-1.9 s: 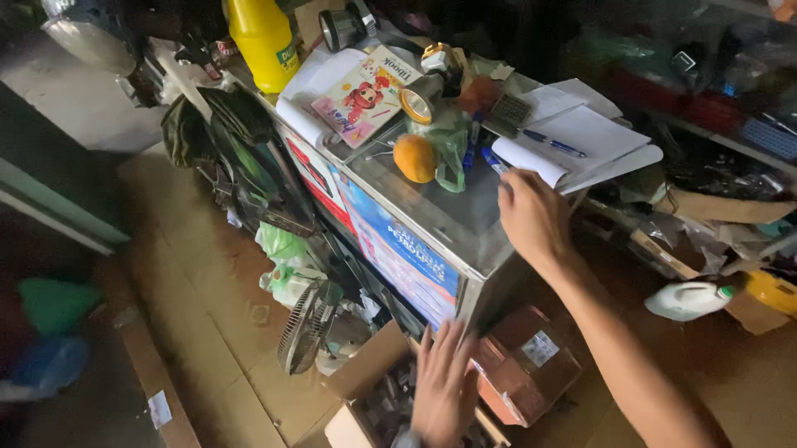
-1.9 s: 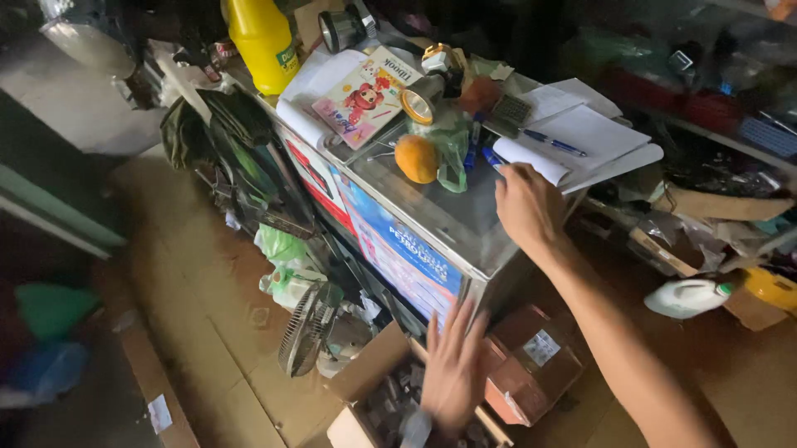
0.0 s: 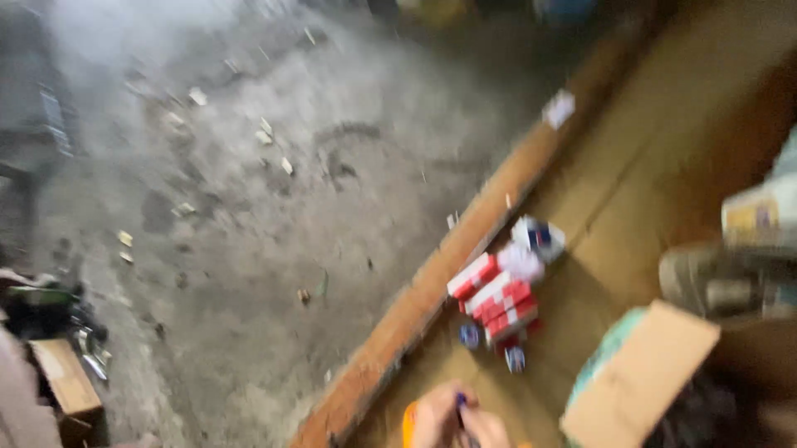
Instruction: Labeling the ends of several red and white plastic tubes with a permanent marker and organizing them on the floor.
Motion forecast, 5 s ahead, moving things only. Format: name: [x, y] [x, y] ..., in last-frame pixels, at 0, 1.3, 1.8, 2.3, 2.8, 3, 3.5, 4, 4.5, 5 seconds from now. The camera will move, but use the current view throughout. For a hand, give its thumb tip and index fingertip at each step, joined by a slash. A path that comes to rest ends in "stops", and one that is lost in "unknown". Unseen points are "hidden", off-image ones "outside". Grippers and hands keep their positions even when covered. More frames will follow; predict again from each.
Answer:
blue permanent marker: [462, 404] [480, 327] [485, 319] [543, 297] [484, 317] [480, 315] [483, 308] [513, 302] [528, 323] [466, 326]
small blue bearing box: [514, 358] [514, 358] [514, 358] [514, 358] [514, 358] [514, 358] [514, 358] [514, 358] [510, 307] [443, 313]
left hand: [451, 393]/[466, 398] [474, 309]/[473, 309] [470, 300]/[473, 296] [477, 334]/[476, 345] [456, 296]/[461, 290] [460, 300]/[465, 294] [474, 304]/[481, 299] [514, 296]/[517, 273] [512, 322]/[507, 301] [443, 325]/[438, 306]
right hand: [463, 423]/[463, 444] [478, 315]/[471, 325] [494, 303]/[480, 307] [566, 289]/[552, 282] [479, 312]/[484, 301] [475, 315]/[478, 300] [487, 314]/[485, 299] [509, 300]/[514, 298] [528, 308]/[527, 325] [457, 331]/[457, 323]

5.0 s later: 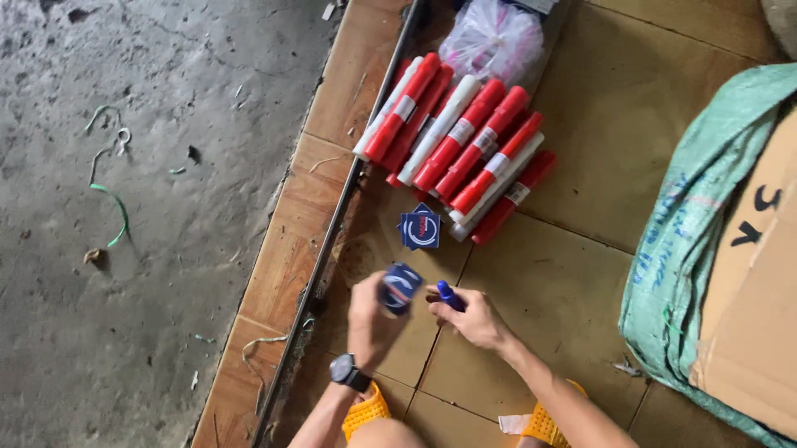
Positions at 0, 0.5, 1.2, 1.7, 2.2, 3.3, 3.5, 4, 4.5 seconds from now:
blue permanent marker: [451, 299] [499, 220] [538, 280] [553, 337] [552, 331] [621, 264] [663, 282] outside [597, 419]
small blue bearing box: [398, 287] [363, 238] stops
red plastic tube: [513, 198] [508, 198] [530, 266] [512, 312] [509, 293] [572, 289] [626, 351] [477, 257] [469, 246]
left hand: [405, 304]/[388, 272] [374, 262]/[344, 226] [486, 188]/[518, 200] [498, 221]/[489, 201] [495, 239]/[520, 214] [534, 270]/[526, 229] [465, 259]/[491, 231] [446, 199]/[478, 198] [440, 202]/[466, 192]
right hand: [432, 306]/[427, 289] [481, 222]/[514, 218] [525, 268]/[507, 261] [517, 353]/[494, 311] [548, 328]/[515, 315] [537, 274]/[596, 234] [551, 297]/[635, 259] outside/[663, 415] [537, 374]/[563, 352]

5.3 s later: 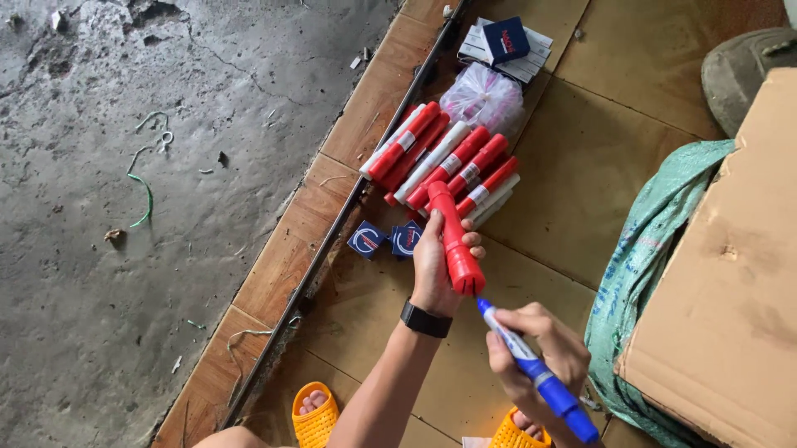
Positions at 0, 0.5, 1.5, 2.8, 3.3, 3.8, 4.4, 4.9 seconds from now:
blue permanent marker: [533, 367] [549, 334] [549, 339] [543, 355] [525, 350] [541, 343] [546, 344] [572, 307]
red plastic tube: [455, 239] [507, 276] [506, 288] stops
red plastic tube: [481, 193] [481, 193] [499, 186] [461, 222] [460, 223] [458, 223] [460, 223] [466, 205]
left hand: [435, 211]/[454, 206] [508, 287]/[501, 272] [474, 207]/[498, 207] [448, 196]/[468, 207] [450, 201]/[469, 211] [450, 201]/[467, 212] [451, 200]/[468, 212] [444, 202]/[482, 198]
right hand: [493, 330]/[505, 311] [522, 312]/[529, 295] [518, 319]/[521, 303] [505, 320]/[519, 296] [486, 315]/[501, 295] [503, 309]/[518, 287] [507, 308]/[521, 288] [538, 279]/[552, 259]

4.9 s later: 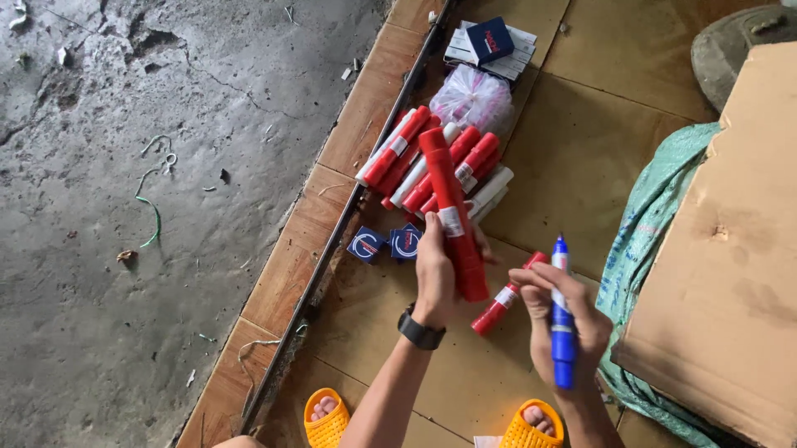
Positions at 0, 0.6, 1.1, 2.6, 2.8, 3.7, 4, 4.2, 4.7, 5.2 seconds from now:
blue permanent marker: [562, 312] [560, 307] [550, 291] [499, 334] [497, 328] [590, 308] [576, 392] [554, 392] [535, 381] [582, 371]
red plastic tube: [452, 215] [481, 218] [478, 214] [493, 287] stops
white plastic tube: [482, 197] [482, 197] [482, 197] [482, 197] [480, 187] [487, 204] [453, 237] [453, 244] [455, 246] [454, 229]
left hand: [432, 212]/[470, 206] [465, 236]/[480, 206] [471, 251]/[469, 214] [486, 268]/[475, 260] [455, 238]/[451, 223] [488, 215]/[499, 188] [427, 204]/[457, 212] [424, 210]/[456, 218] [426, 212]/[460, 221] [443, 209]/[467, 222]
right hand: [527, 285]/[539, 264] [531, 277]/[541, 263] [522, 267]/[532, 251] [478, 324]/[490, 306] [477, 320]/[488, 301] [565, 299]/[598, 257] [543, 367]/[539, 341] [505, 353]/[516, 327] [493, 339]/[502, 319] [544, 352]/[561, 317]

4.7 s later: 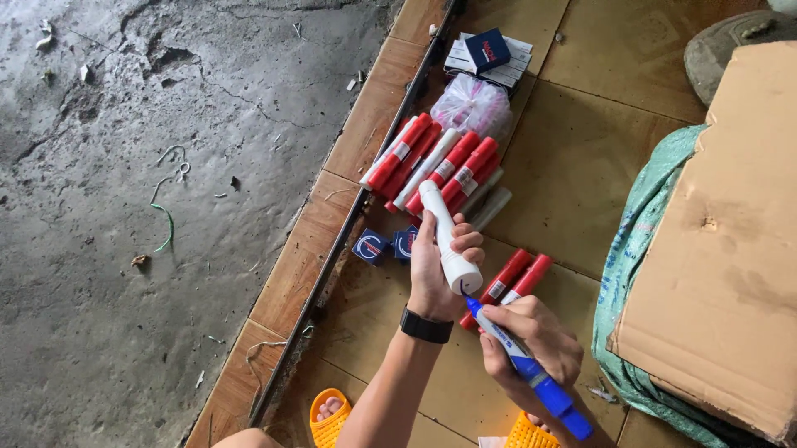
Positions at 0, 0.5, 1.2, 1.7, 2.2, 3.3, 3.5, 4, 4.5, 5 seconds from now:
blue permanent marker: [524, 365] [568, 354] [520, 311] [507, 313] [572, 256] [566, 271] [528, 292] [558, 354] [548, 352] [582, 347]
white plastic tube: [448, 239] [449, 226] [491, 269] stops
red plastic tube: [462, 177] [462, 177] [462, 177] [451, 177] [488, 201] [502, 259] [483, 270] [460, 258] [464, 259] [456, 234]
left hand: [424, 210]/[456, 218] [440, 207]/[464, 220] [465, 236]/[456, 220] [435, 195]/[431, 190] [494, 250]/[481, 231] [504, 283]/[499, 253] [507, 270]/[492, 249] [486, 238]/[471, 242] [493, 244]/[476, 248] [489, 237]/[468, 240]
right hand: [484, 326]/[491, 305] [531, 336]/[549, 302] [494, 292]/[497, 278] [482, 296]/[487, 279] [548, 228]/[553, 214] [498, 265]/[540, 229] [467, 285]/[518, 255] [517, 326]/[521, 298] [505, 319]/[509, 293] [550, 320]/[555, 293]

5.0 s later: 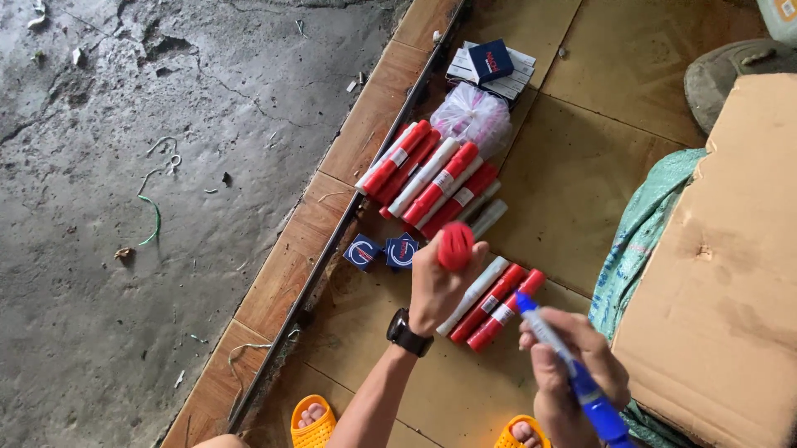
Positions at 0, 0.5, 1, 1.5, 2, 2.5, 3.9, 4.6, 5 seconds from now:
blue permanent marker: [574, 371] [593, 348] [560, 325] [541, 333] [570, 304] [552, 263] [570, 289] [573, 346] [544, 378]
red plastic tube: [455, 250] [459, 265] [464, 268] [490, 257] stops
translucent white plastic tube: [478, 229] [478, 229] [478, 229] [476, 224] [483, 251] [483, 283] [510, 285] [510, 337] [484, 338]
left hand: [484, 251]/[463, 252] [474, 254]/[465, 233] [482, 285]/[475, 272] [460, 244]/[457, 239] [461, 260]/[483, 267] [457, 276]/[493, 303] [507, 313]/[503, 291] [510, 347]/[527, 307] [515, 317]/[512, 268]
right hand: [544, 342]/[550, 314] [558, 315]/[587, 286] [530, 300]/[543, 276] [512, 312]/[520, 291] [547, 274]/[563, 265] [517, 244]/[532, 226] [511, 288]/[544, 244] [501, 348]/[538, 308] [479, 358]/[522, 340]

